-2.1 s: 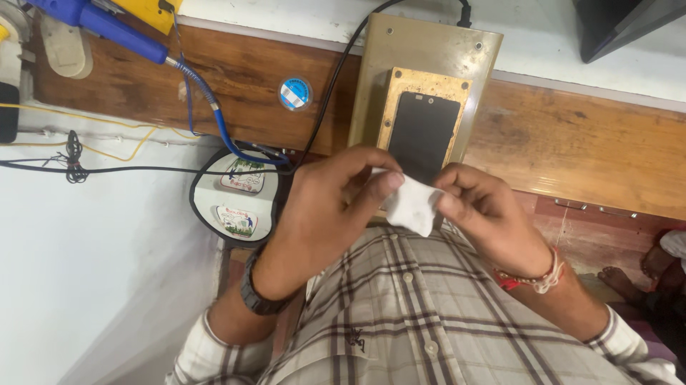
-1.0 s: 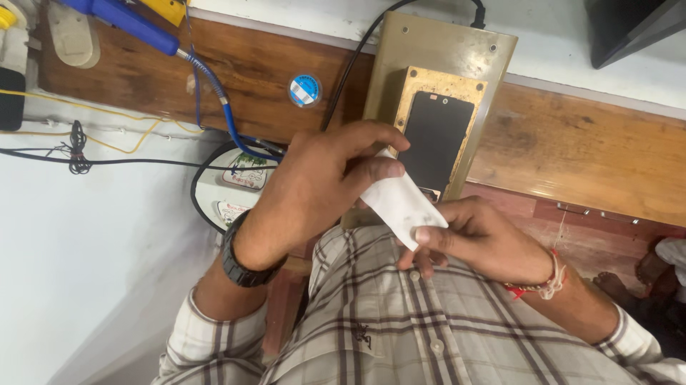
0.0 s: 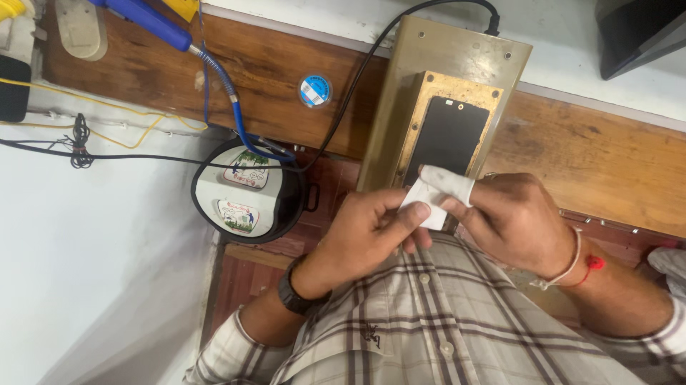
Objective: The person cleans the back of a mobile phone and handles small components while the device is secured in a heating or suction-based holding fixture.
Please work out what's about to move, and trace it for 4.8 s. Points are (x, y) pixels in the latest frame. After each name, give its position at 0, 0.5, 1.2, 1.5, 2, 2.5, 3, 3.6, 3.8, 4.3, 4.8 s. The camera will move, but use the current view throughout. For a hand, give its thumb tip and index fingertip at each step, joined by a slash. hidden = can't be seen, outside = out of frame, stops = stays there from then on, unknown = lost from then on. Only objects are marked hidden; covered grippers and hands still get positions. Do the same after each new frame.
white cleaning cloth: (437, 192) (453, 208) (526, 178) (401, 154) (532, 235) hidden hidden hidden (476, 213) (481, 209) (463, 223)
small blue wire spool: (315, 91) (315, 91) (338, 153) (339, 166) (342, 201) (358, 216) (370, 239) (375, 212) (298, 177) (331, 187) (405, 187)
left hand: (423, 211)/(434, 216) (378, 138)/(384, 159) (337, 138)/(334, 122) (411, 209)/(405, 193) (364, 187)/(364, 171) (400, 214)/(383, 214) (403, 237)/(383, 237) (400, 197)/(384, 200) (338, 158)/(326, 163) (375, 182)/(365, 181) (418, 211)/(407, 187)
right hand: (441, 208)/(438, 193) (453, 224)/(465, 220) (518, 182)/(498, 163) (421, 168)/(392, 188) (563, 250)/(509, 245) outside/(674, 248) (656, 140)/(649, 129) (507, 198)/(510, 194) (482, 233)/(495, 233) (507, 216)/(497, 222) (479, 225)/(467, 223)

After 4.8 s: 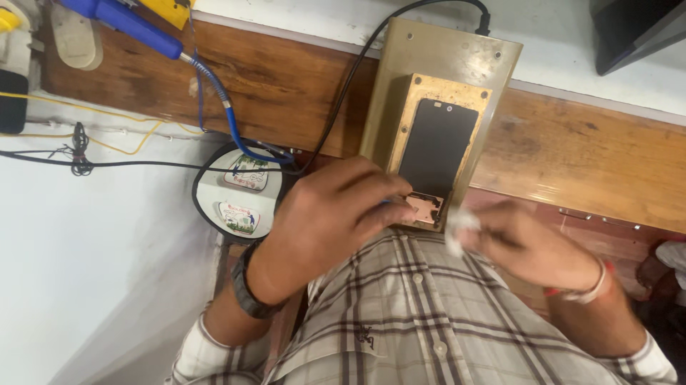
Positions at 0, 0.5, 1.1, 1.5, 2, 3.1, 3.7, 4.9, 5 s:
white cleaning cloth: (460, 228) (506, 136) (540, 62) (547, 61) (546, 59) (549, 55) (553, 53) (598, 69) (612, 68)
small blue wire spool: (392, 200) (375, 197) (267, 173) (270, 164) (266, 165) (278, 164) (282, 166) (336, 214) (339, 207)
left hand: (409, 221)/(398, 197) (395, 213)/(382, 188) (293, 152)/(276, 165) (298, 142)/(275, 157) (293, 142)/(272, 157) (304, 146)/(279, 160) (308, 149)/(284, 161) (345, 176)/(328, 199) (349, 168)/(334, 191)
right hand: (475, 230)/(464, 228) (498, 151)/(498, 128) (519, 68)/(534, 77) (523, 65)/(541, 78) (522, 66)/(537, 71) (521, 62)/(539, 66) (524, 61)/(542, 66) (575, 83)/(585, 89) (587, 85)/(599, 91)

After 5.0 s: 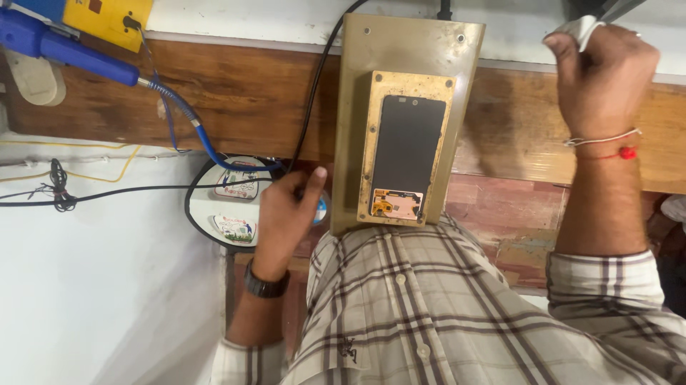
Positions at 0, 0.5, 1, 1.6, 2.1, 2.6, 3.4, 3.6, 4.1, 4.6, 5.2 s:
white cleaning cloth: (580, 29) (665, 38) (527, 84) (673, 114) (586, 103) (523, 83) (468, 97) (468, 88) (510, 70) (583, 68) (659, 89)
small blue wire spool: (318, 211) (344, 180) (267, 242) (345, 174) (302, 238) (289, 285) (276, 318) (272, 313) (283, 289) (292, 240) (321, 201)
left hand: (322, 171)/(312, 194) (351, 136)/(330, 171) (274, 198)/(267, 231) (362, 128)/(341, 161) (313, 191)/(296, 228) (297, 243)/(298, 273) (281, 278)/(289, 298) (275, 271)/(281, 297) (291, 245)/(293, 274) (307, 199)/(292, 234) (347, 159)/(315, 193)
right hand: (556, 50)/(569, 54) (631, 60)/(634, 66) (507, 88)/(519, 103) (640, 121)/(634, 126) (564, 100)/(565, 114) (501, 90)/(511, 101) (442, 113)/(474, 115) (443, 105)/(471, 102) (490, 88)/(519, 94) (559, 86)/(565, 83) (625, 113)/(628, 111)

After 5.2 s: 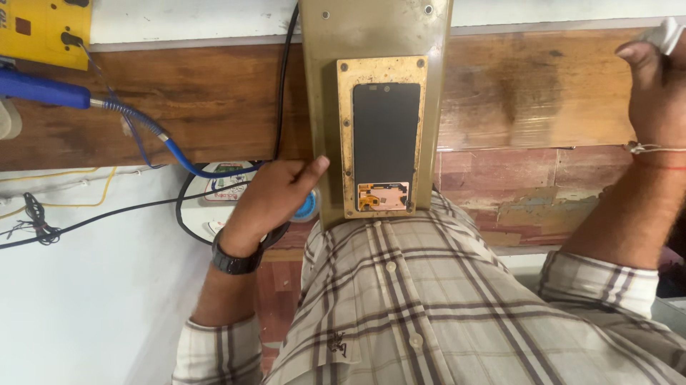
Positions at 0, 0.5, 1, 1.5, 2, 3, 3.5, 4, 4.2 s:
white cleaning cloth: (665, 34) (675, 59) (569, 117) (440, 103) (487, 135) (528, 247) (533, 252) (527, 232) (524, 219)
small blue wire spool: (304, 205) (302, 187) (224, 154) (116, 195) (178, 169) (296, 130) (312, 136) (293, 125) (273, 125)
left hand: (325, 159)/(298, 197) (330, 143)/(298, 177) (254, 118)/(229, 140) (131, 151)/(121, 171) (188, 127)/(174, 153) (331, 95)/(302, 111) (352, 109)/(308, 123) (327, 102)/(284, 108) (306, 101)/(264, 107)
right hand: (627, 67)/(631, 63) (645, 80)/(642, 86) (547, 125)/(552, 134) (429, 121)/(436, 117) (471, 148)/(478, 145) (520, 260)/(519, 262) (524, 266)/(522, 269) (519, 245)/(518, 239) (516, 235)/(515, 229)

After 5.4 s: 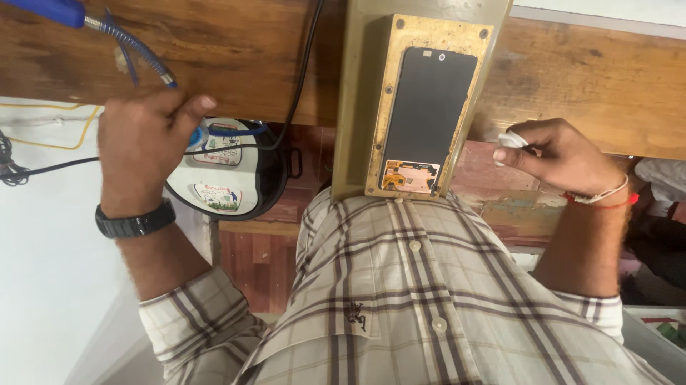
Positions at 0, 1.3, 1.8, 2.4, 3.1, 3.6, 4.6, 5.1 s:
white cleaning cloth: (511, 141) (475, 99) (570, 41) (658, 32) (535, 35) (471, 61) (598, 27) outside
small blue wire spool: (195, 137) (166, 190) (246, 207) (322, 207) (308, 279) (295, 302) (284, 250) (298, 205)
left hand: (212, 100)/(181, 123) (165, 159)/(153, 179) (245, 174)/(236, 195) (326, 162)/(315, 196) (307, 239)/(317, 260) (294, 263)/(308, 279) (292, 210)/(291, 236) (317, 163)/(292, 196)
right hand: (497, 157)/(508, 163) (462, 120)/(476, 117) (551, 63)/(561, 65) (629, 45)/(635, 55) (509, 51)/(525, 64) (450, 85)/(459, 75) (565, 49)/(573, 44) (647, 62)/(652, 61)

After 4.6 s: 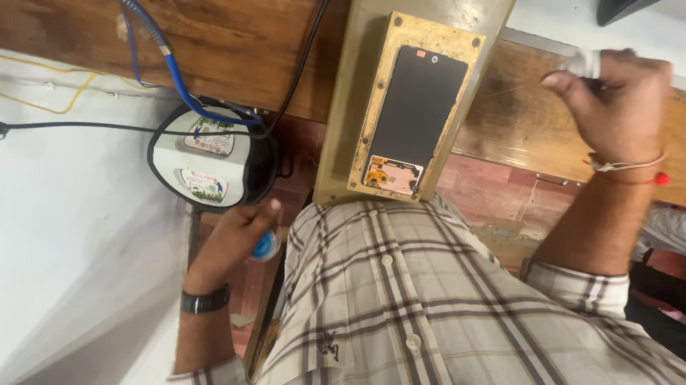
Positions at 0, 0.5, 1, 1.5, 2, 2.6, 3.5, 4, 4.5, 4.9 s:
white cleaning cloth: (581, 64) (660, 88) (667, 117) (635, 152) (605, 186) (461, 125) (479, 234) (466, 280) (471, 292) (508, 264)
small blue wire spool: (264, 245) (282, 200) (301, 174) (316, 165) (292, 114) (94, 107) (243, 91) (319, 105) hidden hidden
left hand: (276, 205)/(273, 231) (307, 160)/(278, 191) (335, 134)/(320, 149) (358, 132)/(310, 156) (330, 98)/(293, 102) (124, 65)/(101, 81) (278, 60)/(235, 78) (363, 89)/(321, 89) (382, 114)/(337, 106) (374, 101)/(334, 73)
right hand: (551, 80)/(558, 77) (622, 102)/(627, 102) (648, 127)/(646, 134) (645, 153)/(639, 165) (588, 192)/(585, 207) (449, 141)/(448, 133) (470, 247)/(463, 237) (462, 291)/(456, 290) (467, 299)/(463, 301) (499, 267)/(498, 274)

